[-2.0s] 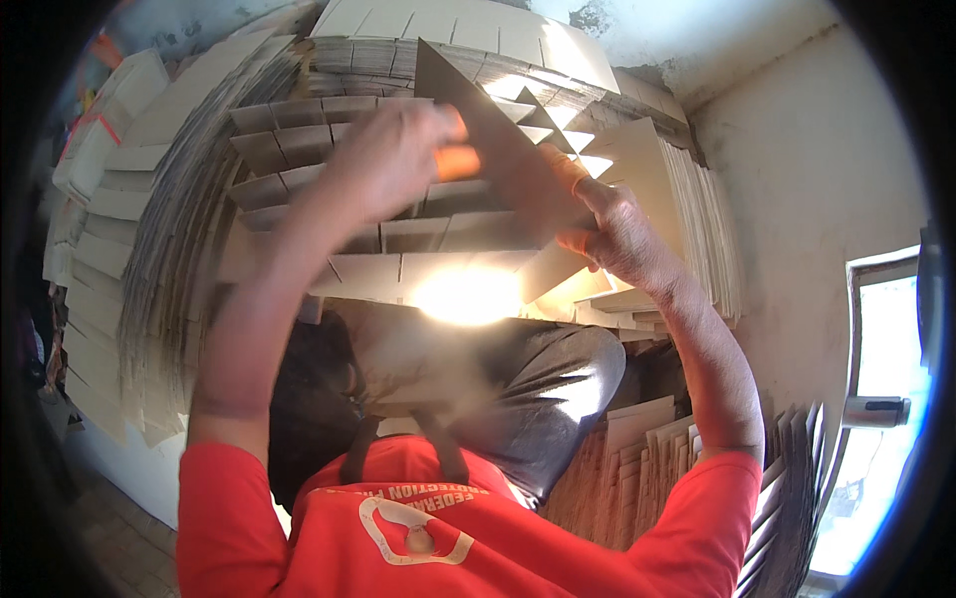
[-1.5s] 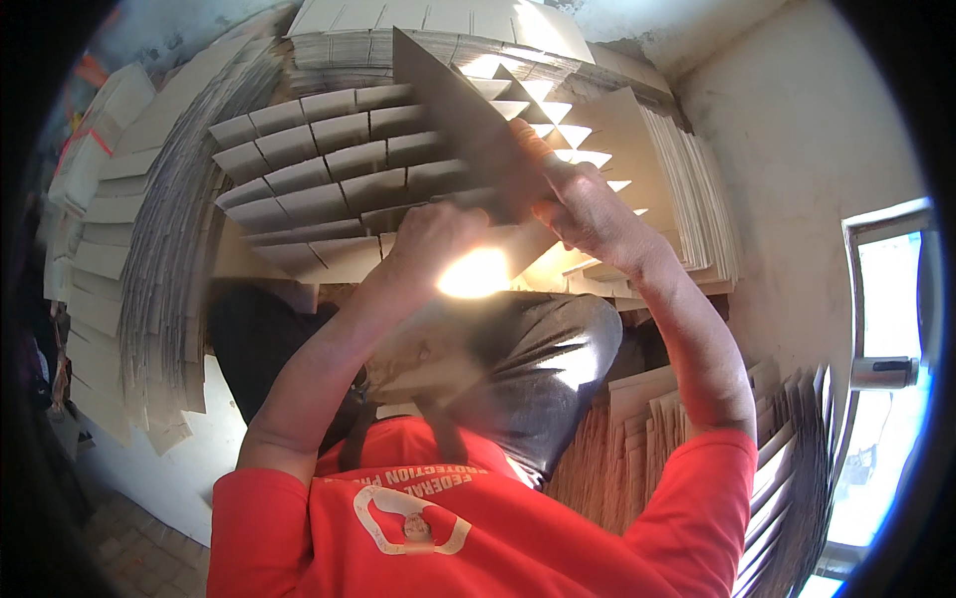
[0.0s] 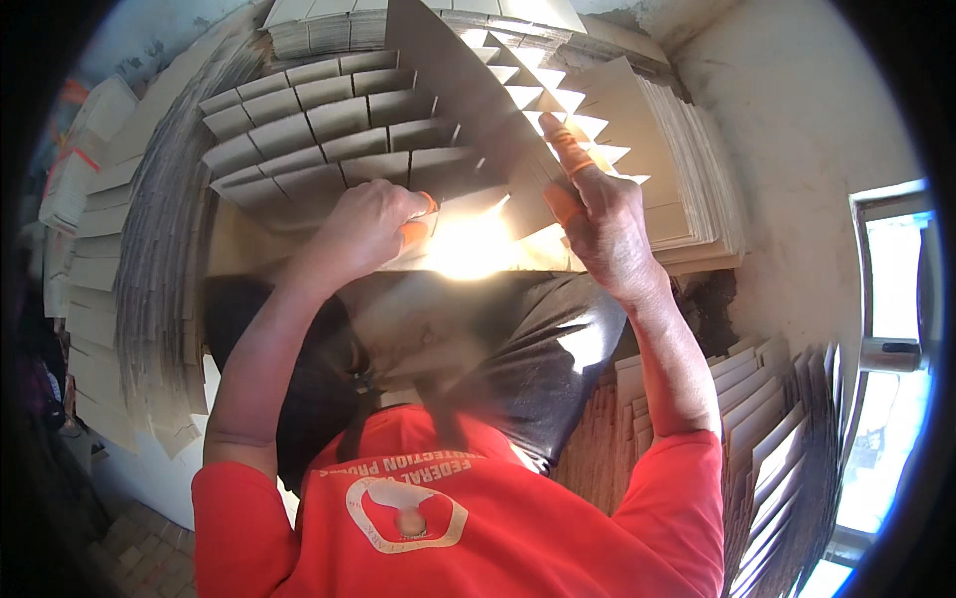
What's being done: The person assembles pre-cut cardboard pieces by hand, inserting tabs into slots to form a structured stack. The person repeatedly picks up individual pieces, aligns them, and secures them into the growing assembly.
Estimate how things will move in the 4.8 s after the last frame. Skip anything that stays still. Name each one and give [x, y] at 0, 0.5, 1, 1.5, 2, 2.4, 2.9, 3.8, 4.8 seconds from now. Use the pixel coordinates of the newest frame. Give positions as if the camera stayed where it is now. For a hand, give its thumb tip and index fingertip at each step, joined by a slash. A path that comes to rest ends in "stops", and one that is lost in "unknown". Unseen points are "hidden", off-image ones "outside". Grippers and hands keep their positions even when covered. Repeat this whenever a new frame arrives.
cardboard divider grid: [396, 149] [394, 148] [379, 130] [368, 135] [366, 124] [387, 146] [386, 148] [386, 158] [392, 158]
slotted cardboard sheet: [478, 112] [473, 113] [453, 82] [449, 84] [427, 64] [425, 72] [427, 74] [429, 93] [444, 120]
left hand: [403, 228]/[418, 205] [414, 218]/[427, 208] [420, 148]/[417, 141] [412, 167]/[415, 166] [364, 35]/[363, 26] [370, 72]/[384, 56] [369, 68]/[378, 55] [376, 100]/[367, 95] [375, 67]/[368, 53]
right hand: [559, 190]/[557, 118] [559, 182]/[541, 126] [533, 143]/[511, 84] [537, 166]/[520, 94] [479, 110]/[475, 42] [491, 116]/[468, 47] [489, 104]/[458, 44] [478, 113]/[457, 71] [473, 80]/[462, 60]

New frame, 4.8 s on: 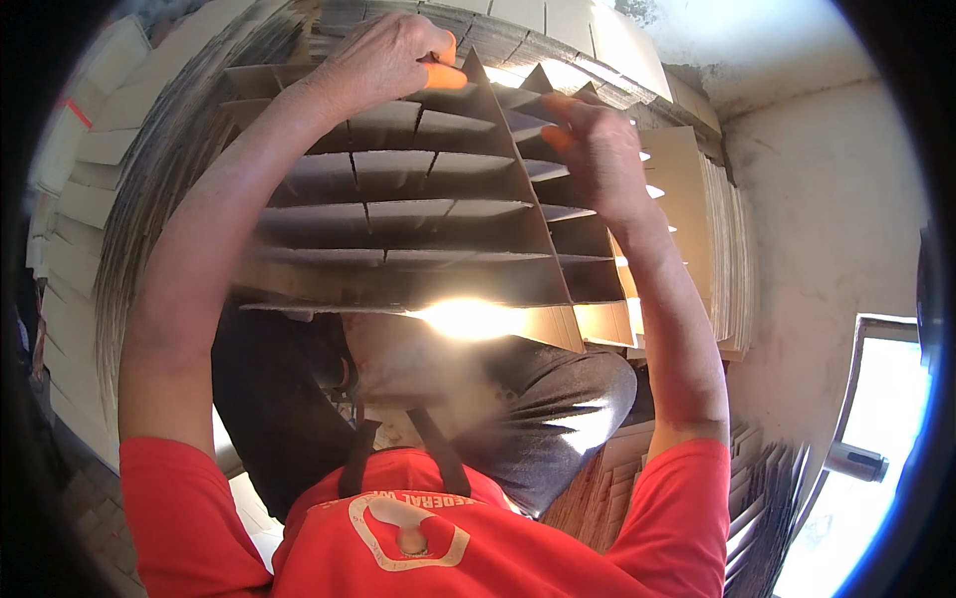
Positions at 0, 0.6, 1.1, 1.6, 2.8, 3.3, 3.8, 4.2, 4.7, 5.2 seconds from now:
cardboard divider grid: [441, 202] [424, 210] [428, 223] [422, 252] [460, 278] [467, 276] [443, 242] [451, 201] [461, 194] [461, 194]
slotted cardboard sheet: [515, 179] [515, 191] [517, 192] [520, 198] [530, 206] [528, 204] [530, 225] [522, 184] [540, 218] [540, 218]
left hand: [441, 80]/[435, 60] [403, 123]/[405, 105] [329, 151]/[344, 134] [289, 337]/[293, 297] [490, 183]/[503, 184] [461, 205]/[452, 205] [219, 133]/[214, 115] [196, 131]/[202, 116] [198, 330]/[175, 292] [280, 340]/[237, 306]
right hand: [553, 132]/[546, 104] [540, 123]/[537, 90] [532, 192]/[511, 145] [561, 245]/[547, 200] [534, 179]/[532, 146] [527, 166]/[528, 128] [641, 319]/[682, 275] [581, 326]/[591, 284] [642, 306]/[661, 286] [684, 300]/[712, 288]

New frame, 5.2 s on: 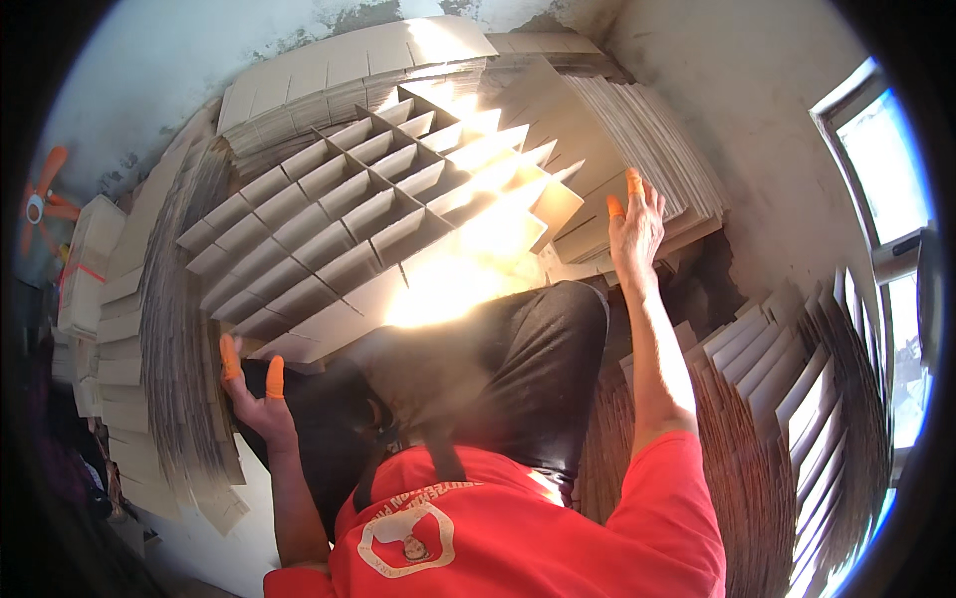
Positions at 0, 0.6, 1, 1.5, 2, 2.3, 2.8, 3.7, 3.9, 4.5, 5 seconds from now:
cardboard divider grid: [373, 217] [373, 217] [373, 217] [332, 227] [319, 236] [319, 236] [312, 238] [312, 237] [311, 234] [322, 235] [325, 231]
slotted cardboard sheet: [575, 142] [577, 142] [660, 53] [378, 150] [353, 157] [357, 160] [344, 173] [339, 173] [334, 172] [338, 192] [331, 194]
left hand: [273, 357]/[237, 338] [272, 354]/[242, 327] [284, 357]/[247, 331] [365, 305]/[354, 285] [361, 301]/[355, 285] [360, 299]/[354, 284] [362, 297]/[356, 285] stops
right hand: [609, 198]/[628, 174] [621, 157]/[635, 144] [702, 121]/[714, 92] [533, 167]/[530, 82] [486, 174]/[474, 102] [488, 175]/[485, 93] [470, 185]/[449, 111] [476, 189]/[461, 121] [474, 192]/[462, 121] [454, 211]/[447, 206] [411, 194]/[383, 158]

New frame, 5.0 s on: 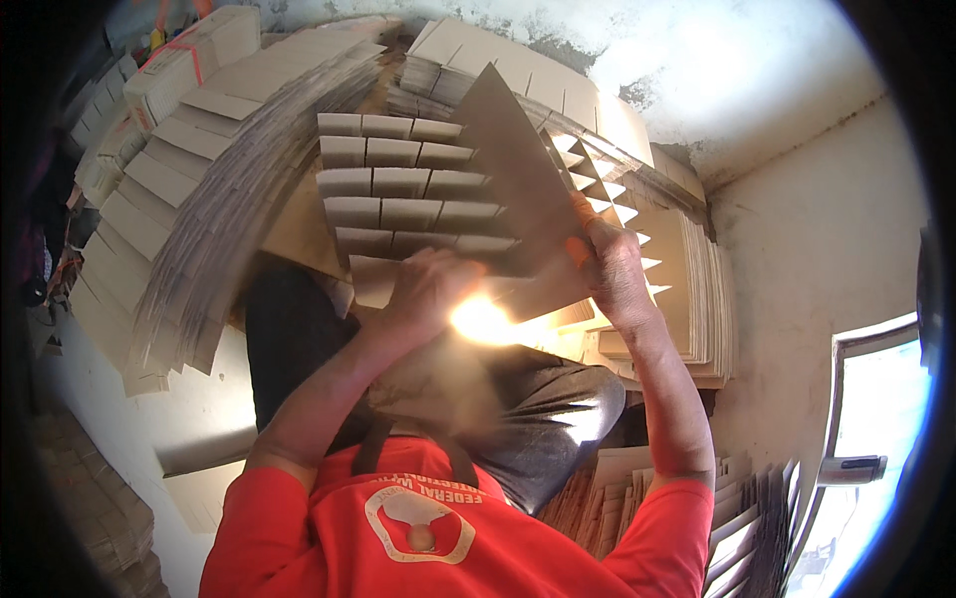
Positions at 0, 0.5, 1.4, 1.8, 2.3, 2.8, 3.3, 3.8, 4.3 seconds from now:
cardboard divider grid: [448, 206] [473, 218] [509, 226] [509, 226] [451, 213] [413, 202] [407, 199] [404, 199] [399, 192]
slotted cardboard sheet: [523, 194] [495, 208] [501, 224] [501, 224] [501, 224] hidden hidden hidden hidden
slotted cardboard sheet: hidden [669, 268] [667, 292] [683, 283] [653, 210] [526, 195] [511, 200] [484, 193] [485, 173]
left hand: [469, 284]/[477, 274] [471, 280]/[476, 270] [420, 282]/[426, 247] [415, 274]/[419, 239] [421, 285]/[424, 262] [422, 277]/[424, 265] stops
right hand: [573, 238]/[573, 199] [529, 263]/[517, 244] [684, 321]/[698, 319] [716, 310]/[712, 313] [706, 262]/[744, 222] [603, 232]/[638, 171] [593, 241]/[620, 180] [568, 230]/[589, 166] [569, 251]/[599, 190]

